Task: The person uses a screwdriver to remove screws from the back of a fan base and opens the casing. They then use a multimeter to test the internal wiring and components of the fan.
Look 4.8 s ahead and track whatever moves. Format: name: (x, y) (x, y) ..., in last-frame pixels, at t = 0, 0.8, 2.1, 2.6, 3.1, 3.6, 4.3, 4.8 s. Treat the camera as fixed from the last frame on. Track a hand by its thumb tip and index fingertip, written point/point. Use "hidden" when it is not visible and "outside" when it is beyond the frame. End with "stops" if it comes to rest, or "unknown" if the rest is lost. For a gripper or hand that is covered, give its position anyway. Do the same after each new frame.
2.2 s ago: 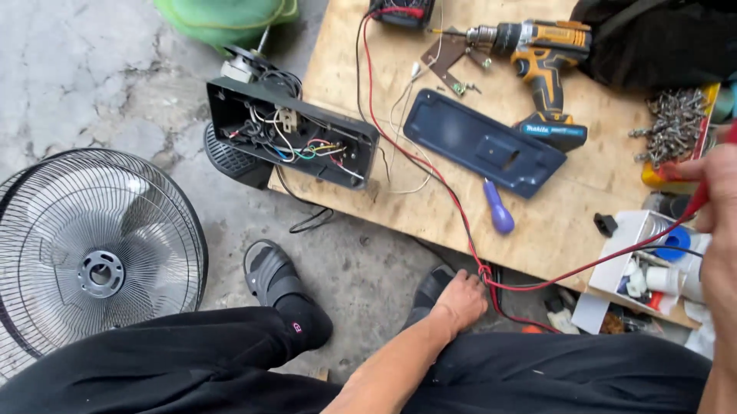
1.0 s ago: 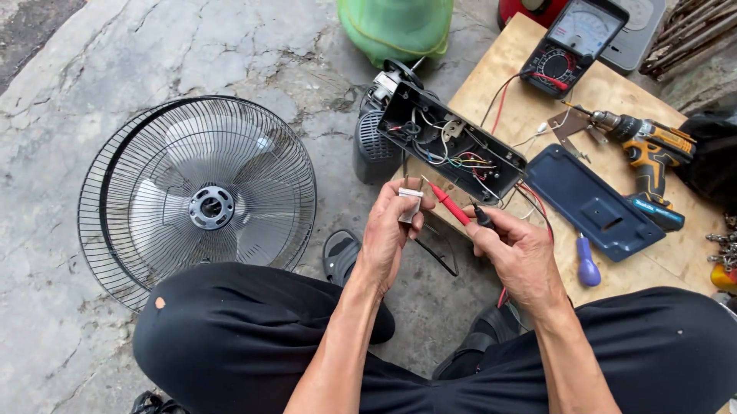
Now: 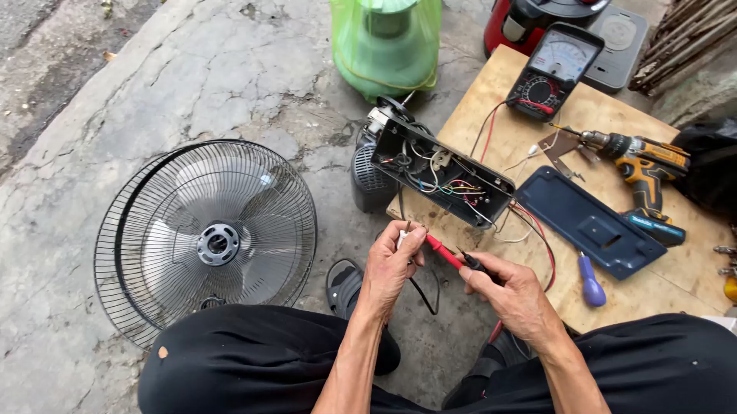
red multimeter probe: (444, 252) (465, 272) stops
black multimeter probe: (477, 266) (629, 210) (530, 220) (533, 223) (532, 222) (530, 222) (526, 217) (521, 215)
white power plug on black cord: (403, 239) (423, 246) (417, 248) stops
left hand: (422, 229)/(421, 234) (442, 239)/(443, 243) stops
right hand: (463, 273)/(452, 259) (605, 215)/(624, 169) (503, 196)/(501, 191) (505, 201)/(502, 198) (506, 200)/(503, 197) (506, 200)/(501, 199) (499, 195)/(495, 192) (495, 195)/(491, 193)

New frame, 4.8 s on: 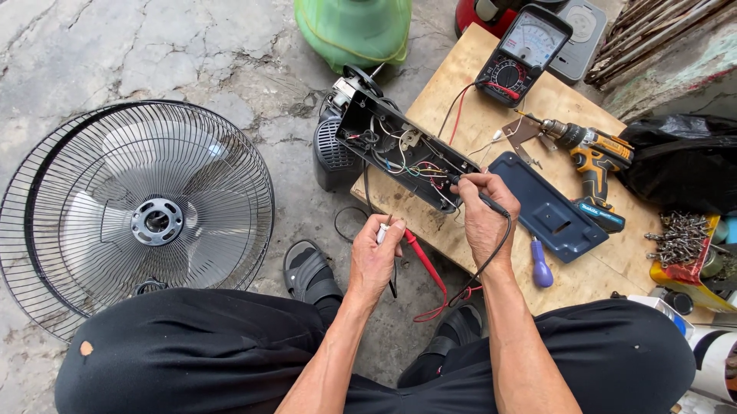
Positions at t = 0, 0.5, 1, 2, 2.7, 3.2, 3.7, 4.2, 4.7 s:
black multimeter probe: (487, 201) (489, 202) (487, 201) (479, 189) (457, 163) stops
right hand: (462, 180)/(459, 178) (463, 182)/(460, 179) (463, 180)/(458, 177) (460, 171)/(459, 168) (432, 145)/(431, 139) stops

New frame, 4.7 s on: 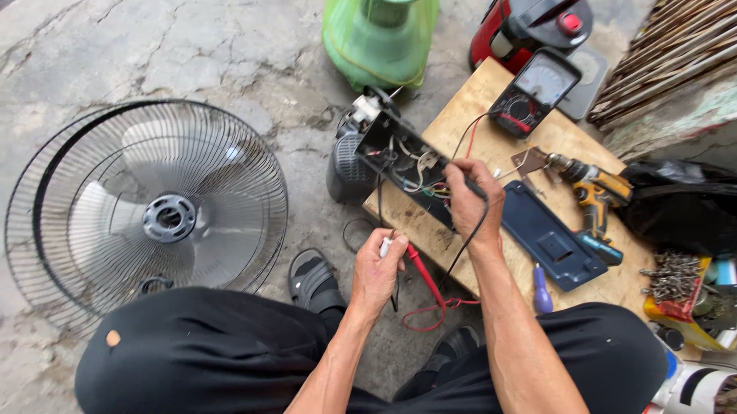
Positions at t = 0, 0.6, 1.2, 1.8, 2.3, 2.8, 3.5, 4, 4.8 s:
red multimeter probe: (423, 270) (419, 251) (421, 252) (421, 262) (421, 262) (420, 263) (422, 262) (421, 250) (423, 247)
black multimeter probe: (471, 185) (449, 276) (447, 276) (481, 188) (467, 182) (468, 183) (472, 186) (453, 279) (457, 275)
white power plug on black cord: (386, 245) (388, 241) (402, 254) (390, 250) (391, 251) (390, 251) (390, 251) (399, 251) (380, 243)
left hand: (405, 239)/(405, 241) (408, 234)/(410, 237) (400, 235)/(409, 238) (385, 230)/(392, 235) (387, 230)/(393, 235) (386, 230)/(394, 236) (387, 231)/(397, 238) (398, 230)/(403, 234) (400, 231)/(399, 233)
right hand: (449, 168)/(449, 163) (420, 257)/(417, 245) (421, 258)/(417, 249) (450, 170)/(452, 159) (446, 169)/(448, 160) (446, 169)/(448, 160) (449, 173)/(452, 163) (426, 263)/(422, 248) (431, 256)/(423, 244)

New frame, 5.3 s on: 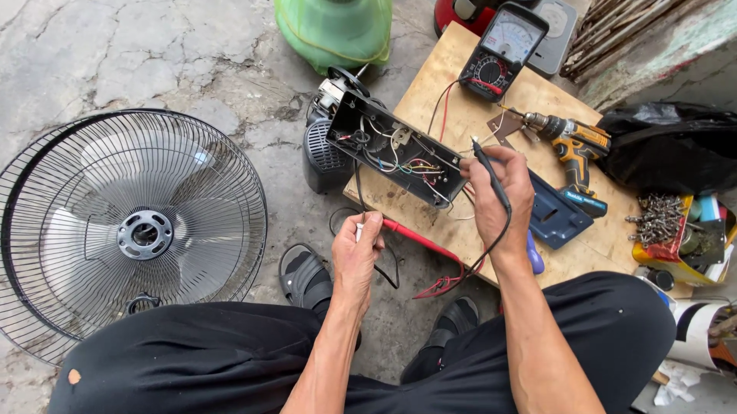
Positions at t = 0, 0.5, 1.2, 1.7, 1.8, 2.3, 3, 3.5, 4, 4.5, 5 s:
black multimeter probe: (492, 176) (488, 192) (480, 187) (492, 197) (491, 195) (488, 195) (475, 196) (482, 193) (478, 195) (489, 198) (476, 215)
right hand: (472, 166)/(483, 153) (457, 174)/(460, 170) (453, 173)/(455, 169) (463, 178)/(465, 174) (463, 179)/(464, 175) (459, 178)/(460, 176) (448, 183)/(451, 177) (450, 177)/(453, 171) (447, 182)/(451, 175) (456, 178)/(459, 172) (451, 198)/(453, 188)

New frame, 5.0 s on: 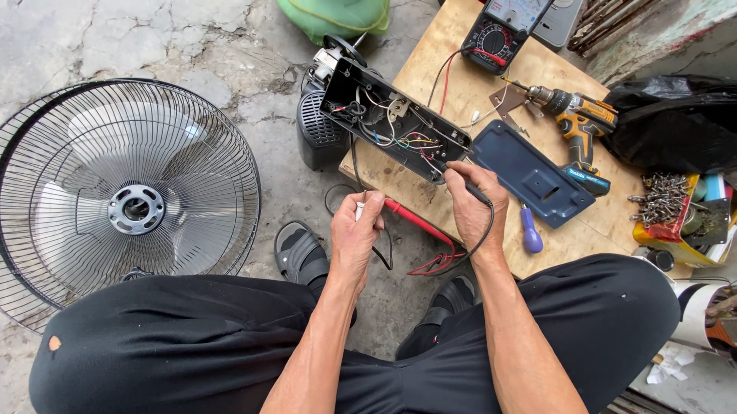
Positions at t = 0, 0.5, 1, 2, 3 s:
black multimeter probe: (474, 191) (451, 188) (446, 189) (481, 202) (476, 198)
right hand: (449, 174)/(451, 163) (425, 179)/(427, 167) (430, 183)/(437, 166) (459, 180)/(459, 173) (454, 177)/(453, 169)

